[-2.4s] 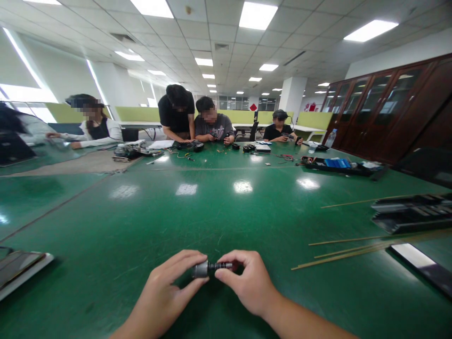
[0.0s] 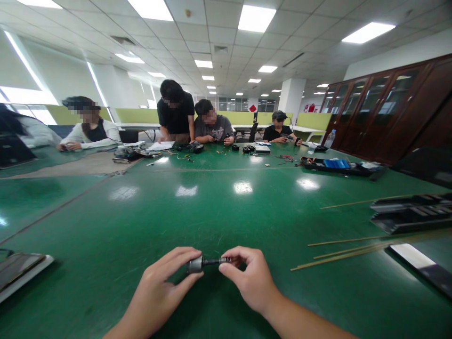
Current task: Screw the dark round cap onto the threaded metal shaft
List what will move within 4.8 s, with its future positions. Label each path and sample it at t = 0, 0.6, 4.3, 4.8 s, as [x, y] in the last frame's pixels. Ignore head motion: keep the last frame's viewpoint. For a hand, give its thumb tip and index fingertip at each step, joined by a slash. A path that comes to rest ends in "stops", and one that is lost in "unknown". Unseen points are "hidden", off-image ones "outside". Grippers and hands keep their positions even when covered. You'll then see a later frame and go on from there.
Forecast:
right hand: [223, 266]/[221, 261] [223, 265]/[222, 261] [210, 315]/[199, 303] [209, 323]/[198, 306]

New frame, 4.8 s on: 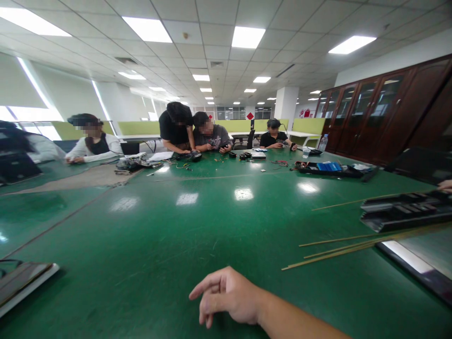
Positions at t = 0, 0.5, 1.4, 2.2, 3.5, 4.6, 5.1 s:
right hand: [198, 312]/[191, 301] [207, 284]/[205, 264] [213, 277]/[210, 257] [208, 278]/[206, 272] stops

